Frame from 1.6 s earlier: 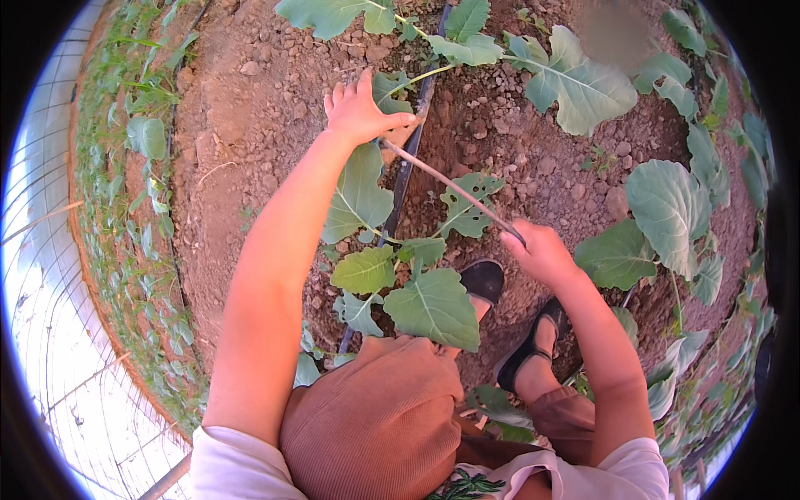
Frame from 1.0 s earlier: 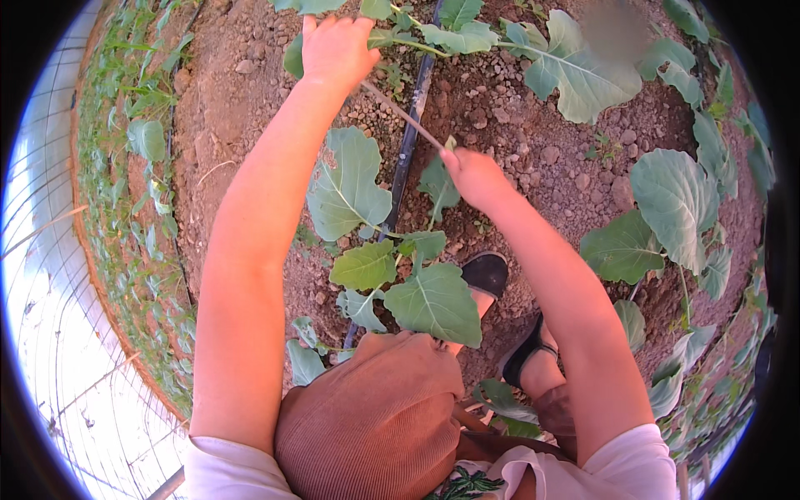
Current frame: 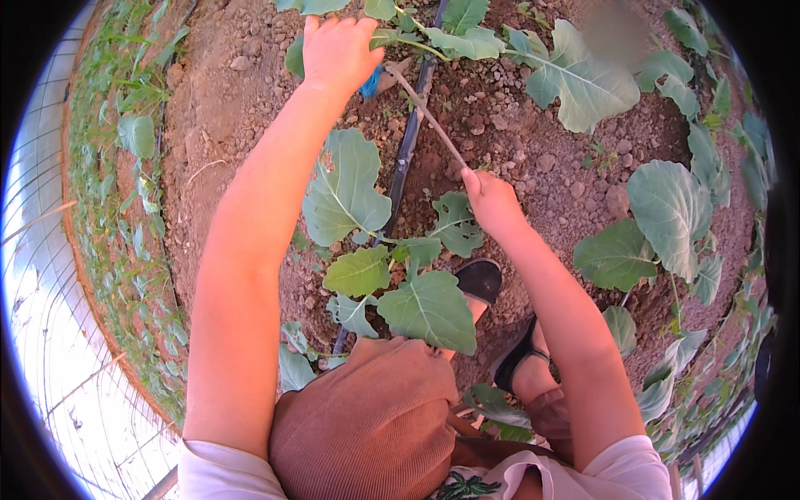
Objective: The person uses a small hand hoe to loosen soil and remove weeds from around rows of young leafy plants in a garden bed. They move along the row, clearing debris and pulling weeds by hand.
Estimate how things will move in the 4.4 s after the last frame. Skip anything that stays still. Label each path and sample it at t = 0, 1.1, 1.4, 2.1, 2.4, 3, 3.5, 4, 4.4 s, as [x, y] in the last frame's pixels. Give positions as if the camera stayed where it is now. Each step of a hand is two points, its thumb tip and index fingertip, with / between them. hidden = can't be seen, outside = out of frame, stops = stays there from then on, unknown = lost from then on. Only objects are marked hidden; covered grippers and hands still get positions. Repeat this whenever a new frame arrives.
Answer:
small hand hoe with blue tie: [425, 112] [420, 72] [402, 111] [401, 158] [423, 136] [422, 189] [403, 213] [411, 200] [530, 191]
left hand: [375, 48]/[365, 33] [379, 59]/[377, 35] [376, 57]/[372, 38] [366, 62]/[362, 37] [386, 104]/[375, 89] [342, 252]/[334, 241] [342, 255]/[324, 252] [319, 221]/[304, 213] [428, 257]/[421, 225]
right hand: [463, 169]/[470, 184] [442, 116]/[447, 137] [436, 151]/[446, 170] [450, 213]/[463, 226] [458, 190]/[473, 196] [479, 259]/[496, 260] [459, 270]/[476, 269] [469, 264]/[488, 262] [548, 292]/[557, 290]

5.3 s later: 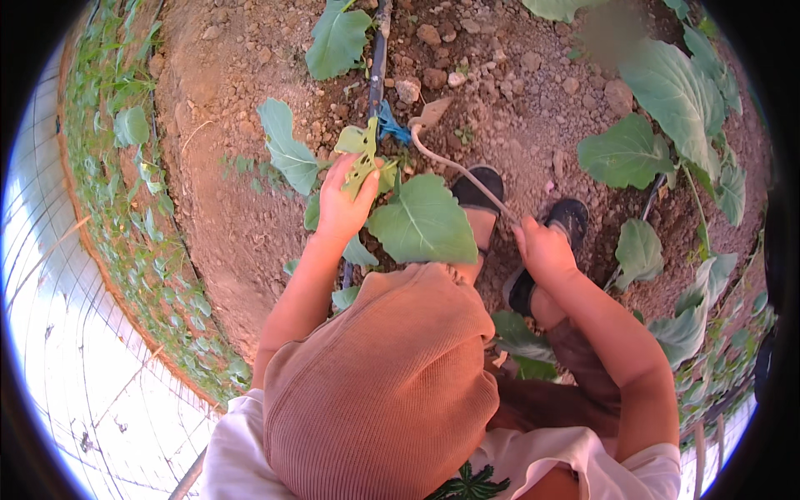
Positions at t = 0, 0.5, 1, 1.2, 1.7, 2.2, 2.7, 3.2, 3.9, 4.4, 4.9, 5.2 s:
small hand hoe with blue tie: [456, 166] [462, 106] [452, 118] [436, 147] [435, 162] [445, 155] [454, 161] [436, 149] [429, 170] [479, 102] [506, 91] [506, 91]
left hand: [375, 177]/[368, 159] [376, 190]/[376, 176] [378, 206]/[376, 185] [379, 209]/[377, 185] [385, 220]/[381, 192] [384, 220]/[380, 192] [382, 220]/[379, 190] [383, 223]/[381, 195] stops
right hand: [515, 230]/[527, 232] [519, 200]/[531, 202] [501, 208]/[515, 211] [489, 214]/[504, 218] [476, 228]/[489, 233] [511, 219]/[523, 224] [522, 216]/[535, 221] [492, 215]/[504, 219] [476, 232]/[489, 237] [509, 189]/[519, 196] [383, 160]/[381, 139] [384, 153]/[381, 137]

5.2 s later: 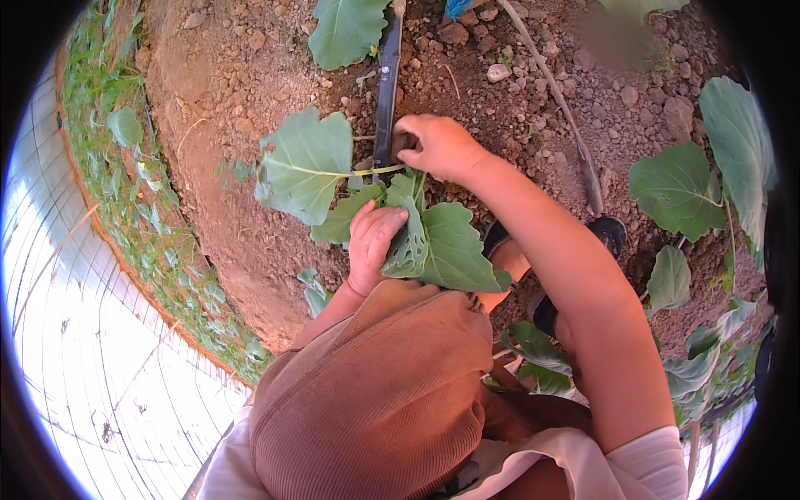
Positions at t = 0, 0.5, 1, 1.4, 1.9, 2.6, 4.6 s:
left hand: [410, 240]/[406, 213] [411, 240]/[407, 213] [409, 240]/[406, 214] [394, 224]/[388, 203] [369, 200]/[372, 186] [362, 195]/[359, 185] [360, 207]/[355, 187]
right hand: [405, 153]/[401, 133] [431, 160]/[421, 152] [441, 170]/[425, 155] [450, 186]/[446, 178] [437, 213]/[437, 196] [424, 206]/[428, 178] [436, 194]/[434, 169]

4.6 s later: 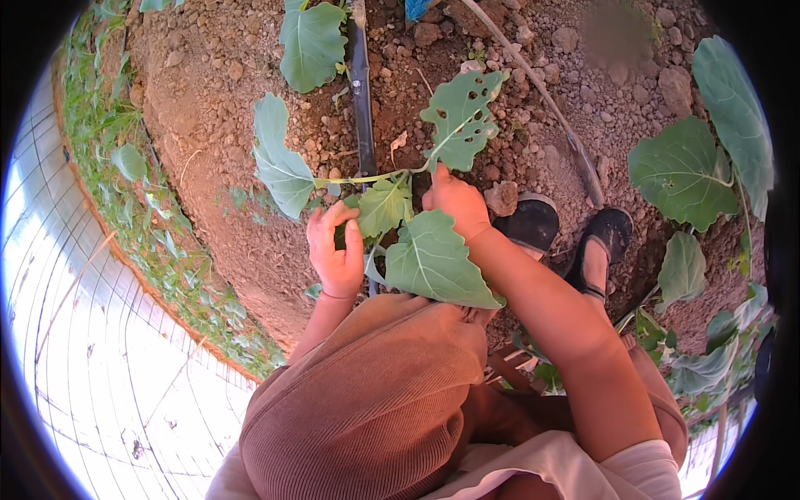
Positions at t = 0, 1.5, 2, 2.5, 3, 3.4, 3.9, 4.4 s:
small hand hoe with blue tie: [540, 87] [554, 26] [657, 33] outside [284, 111] [266, 114] [307, 182] [348, 255]
left hand: [352, 224]/[344, 205] [357, 254]/[347, 241] [317, 183]/[291, 171] [306, 175]/[303, 176] [274, 242]/[256, 249] [316, 246]/[286, 248] stops
right hand: [431, 201]/[428, 175] [588, 147]/[606, 141] [650, 227]/[667, 224] [613, 238]/[640, 214] [457, 284]/[460, 236] [333, 193]/[354, 166] [354, 257]/[377, 245] [391, 311]/[412, 301]

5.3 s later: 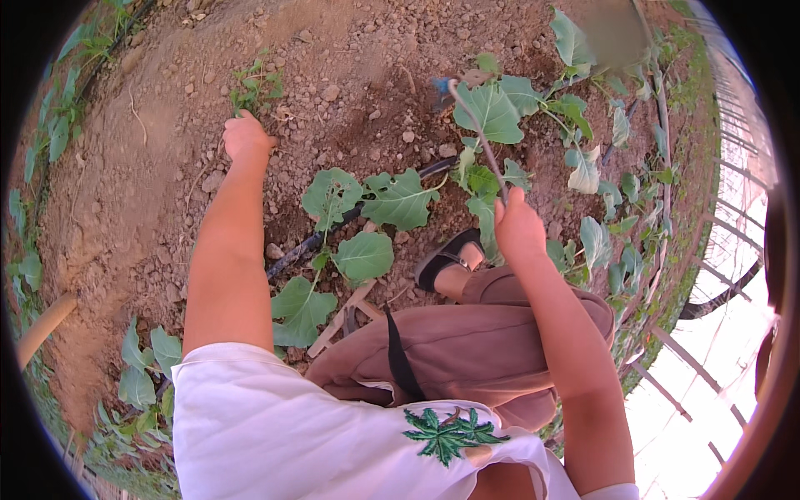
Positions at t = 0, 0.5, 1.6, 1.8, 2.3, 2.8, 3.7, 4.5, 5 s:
small hand hoe with blue tie: [480, 135] [476, 150] [609, 164] [607, 143] [589, 79] [582, 100] [585, 59] [588, 62] [579, 70]
left hand: [276, 141]/[240, 117] [273, 143]/[236, 118] [283, 102]/[266, 93] [383, 56]/[375, 33] [395, 49]/[391, 28] [395, 51]/[391, 28] stops
right hand: [497, 209]/[513, 209] [495, 204]/[508, 204] [595, 213]/[597, 217] [594, 186]/[597, 193] [578, 108]/[583, 114] [583, 144]/[586, 143] [580, 78]/[580, 84] [580, 76]/[575, 85] [573, 94]/[568, 104]

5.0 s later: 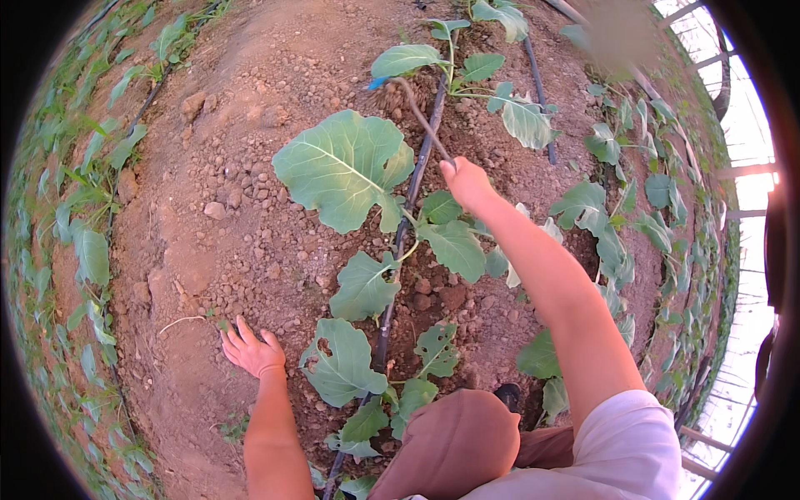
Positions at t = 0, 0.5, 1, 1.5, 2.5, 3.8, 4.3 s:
small hand hoe with blue tie: [421, 119] [541, 66] [507, 101] [499, 87] [512, 103] [518, 80] [618, 200]
left hand: [260, 331]/[236, 316] [258, 330]/[236, 314] [257, 331]/[235, 315] [257, 330]/[235, 315] [259, 335]/[235, 317] [254, 332]/[232, 315] [246, 322]/[228, 305]
right hand: [441, 162]/[450, 173] [532, 110]/[532, 121] [519, 126]/[529, 132] [514, 110]/[521, 121] [528, 118]/[534, 118] [532, 119]/[536, 118] [614, 245]/[615, 247]

